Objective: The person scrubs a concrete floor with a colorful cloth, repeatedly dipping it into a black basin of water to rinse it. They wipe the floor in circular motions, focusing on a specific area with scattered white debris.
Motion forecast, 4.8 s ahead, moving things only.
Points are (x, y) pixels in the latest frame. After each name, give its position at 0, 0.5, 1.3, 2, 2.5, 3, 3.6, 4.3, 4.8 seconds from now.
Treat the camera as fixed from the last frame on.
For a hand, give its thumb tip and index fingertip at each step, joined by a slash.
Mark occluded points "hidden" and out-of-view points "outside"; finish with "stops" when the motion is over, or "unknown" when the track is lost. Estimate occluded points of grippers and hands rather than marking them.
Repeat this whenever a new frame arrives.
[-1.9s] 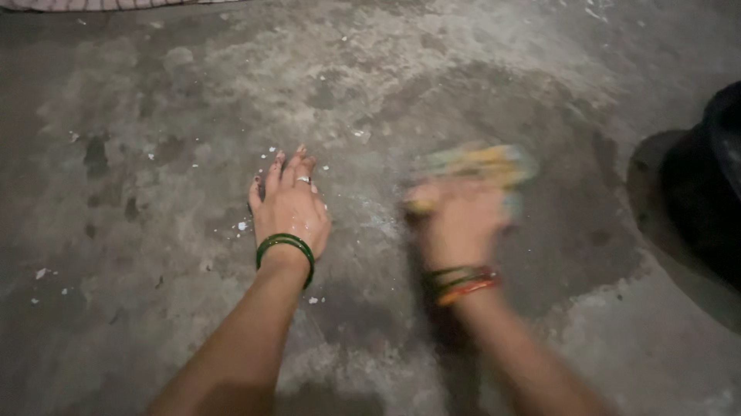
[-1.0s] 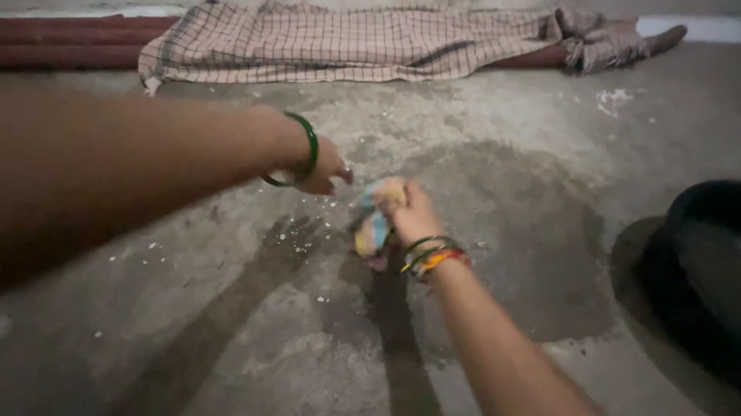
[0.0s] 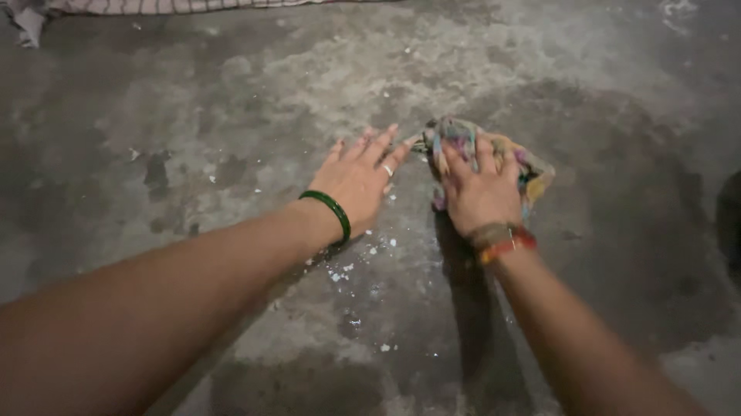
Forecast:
multicolored cleaning cloth: (486, 164) (464, 141) (432, 142) (423, 140) (432, 147) (435, 209) (431, 176) (426, 178) (421, 130)
left hand: (383, 187)/(400, 142) (382, 178)/(386, 124) (371, 172)/(367, 124) (355, 167)/(355, 125) (358, 172)/(359, 128) (358, 171)/(360, 126) stops
right hand: (441, 176)/(441, 149) (427, 149)/(426, 119) (398, 160)/(387, 129) (385, 155)/(375, 125) (394, 171)/(388, 143) (414, 260)/(402, 214) (411, 240)/(403, 198) (408, 246)/(391, 207) (391, 166)/(376, 127)

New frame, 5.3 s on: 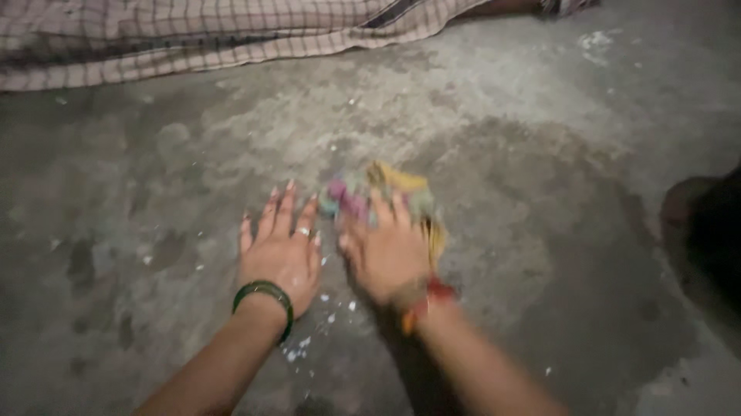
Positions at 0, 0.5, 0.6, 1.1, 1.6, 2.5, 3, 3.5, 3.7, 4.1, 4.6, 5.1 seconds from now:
multicolored cleaning cloth: (384, 206) (423, 289) (447, 283) (423, 179) (456, 233) (442, 186) (477, 268) (475, 233) (485, 228) (480, 209) (543, 205) (559, 258)
left hand: (311, 243)/(307, 200) (345, 253)/(358, 204) (368, 264)/(382, 212) (381, 259)/(370, 209) (389, 236)/(367, 193) (383, 247)/(367, 204) (384, 247)/(371, 207) (383, 248)/(369, 208) (383, 242)/(370, 203) (383, 244)/(371, 205) (483, 224)/(460, 187) (484, 227)/(465, 194)
right hand: (344, 244)/(342, 216) (433, 347)/(412, 315) (443, 341)/(428, 285) (402, 207)/(397, 172) (422, 289)/(423, 245) (418, 216)/(411, 195) (467, 334)/(452, 302) (486, 293)/(462, 270) (484, 263)/(466, 243) (500, 260)/(463, 242) (521, 230)/(517, 203) (574, 328)/(541, 284)

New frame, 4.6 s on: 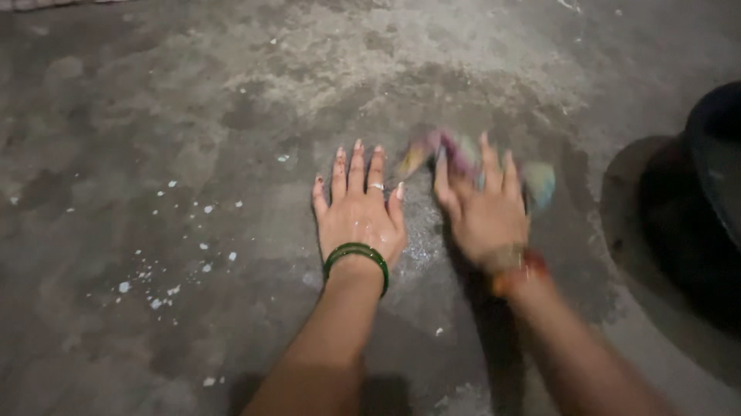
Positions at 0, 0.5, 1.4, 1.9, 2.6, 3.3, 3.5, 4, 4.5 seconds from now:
multicolored cleaning cloth: (469, 169) (477, 225) (509, 148) (536, 171) (541, 123) (548, 117) (552, 153) (547, 121) (529, 152)
left hand: (396, 189)/(375, 149) (398, 193)/(382, 157) (479, 187)/(463, 136) (473, 187)/(461, 142) (471, 189)/(458, 144) (470, 191)/(457, 147) stops
right hand: (444, 196)/(443, 167) (486, 298)/(458, 252) (510, 176)/(503, 155) (543, 216)/(529, 190) (548, 150)/(541, 147) (548, 155)/(546, 138) (559, 223)/(545, 192) (543, 146)/(543, 133) (519, 195)/(518, 170)

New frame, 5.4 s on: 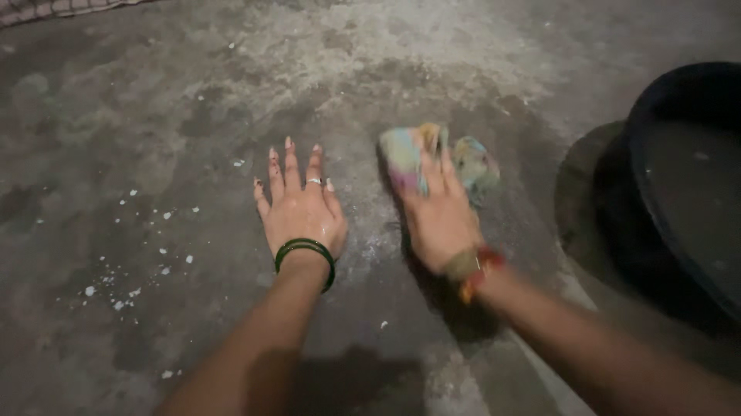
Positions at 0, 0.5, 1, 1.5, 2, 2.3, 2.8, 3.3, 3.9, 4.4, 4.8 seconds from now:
multicolored cleaning cloth: (434, 162) (391, 166) (355, 234) (276, 310) (218, 266) (156, 304) (101, 345) (88, 351) (139, 336) (593, 200) outside
left hand: (325, 189)/(314, 148) (319, 191)/(307, 152) (264, 212)/(241, 168) (185, 236)/(164, 192) (147, 248)/(136, 206) (68, 260)/(43, 222) outside outside (69, 267)/(98, 241) (379, 194)/(470, 180) outside
right hand: (415, 209)/(398, 180) (362, 206)/(350, 172) (344, 294)/(323, 258) (285, 397)/(244, 366) (209, 319)/(156, 290) (134, 354)/(78, 346) (90, 400)/(45, 406) (82, 400)/outside (171, 361)/(137, 379) (717, 215)/(616, 137) outside

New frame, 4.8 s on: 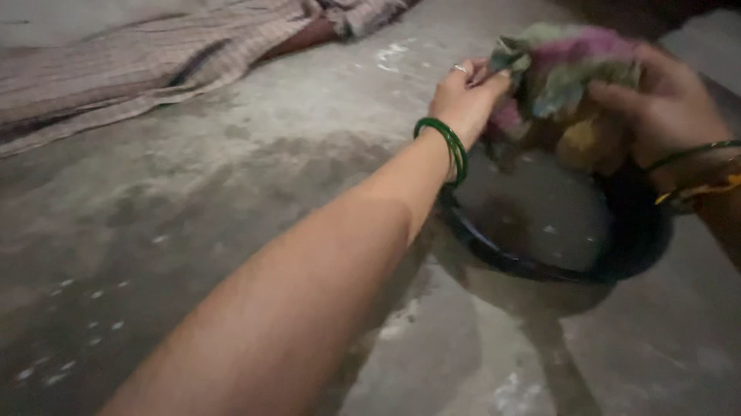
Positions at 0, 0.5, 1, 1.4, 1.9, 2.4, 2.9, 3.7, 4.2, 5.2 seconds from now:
multicolored cleaning cloth: (562, 95) (521, 204) (531, 204) (545, 194) (541, 186) (601, 150) (571, 139) (623, 117) (583, 156) (133, 212)
left hand: (512, 69)/(495, 63) (535, 207)/(527, 165) (511, 215)/(509, 182) (526, 159)/(506, 156) (508, 219)/(509, 189) (597, 102)/(613, 126) (534, 95)/(561, 111) (675, 104)/(639, 102) (565, 98)/(572, 129) (85, 181)/(75, 193)
right hand: (596, 90)/(592, 67) (537, 204)/(537, 173) (536, 226)/(539, 207) (565, 167)/(571, 176) (532, 234)/(533, 210) (631, 134)/(578, 141) (608, 105)/(576, 113) (586, 169)/(594, 153) (606, 128)/(570, 140) (189, 178)/(216, 159)

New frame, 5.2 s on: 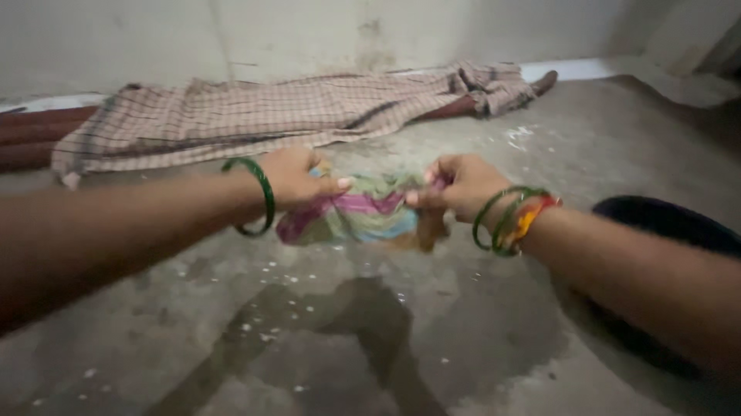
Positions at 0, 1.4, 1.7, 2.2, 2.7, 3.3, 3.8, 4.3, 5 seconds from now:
multicolored cleaning cloth: (365, 210) (326, 243) (270, 257) (365, 242) (356, 253) (229, 221) (408, 233) (266, 220) (241, 199)
left hand: (350, 183)/(329, 189) (231, 265)/(231, 232) (216, 261)/(230, 233) (217, 262)/(229, 232) (226, 266)/(229, 232) (223, 272)/(223, 246) (220, 267)/(211, 221) (222, 271)/(215, 226) (221, 271)/(215, 229)
right hand: (411, 197)/(429, 188) (305, 232)/(292, 232) (301, 262)/(282, 248) (354, 266)/(365, 247) (397, 259)/(389, 249) (225, 252)/(225, 232) (418, 250)/(431, 229) (275, 244)/(264, 224) (227, 225)/(225, 208)

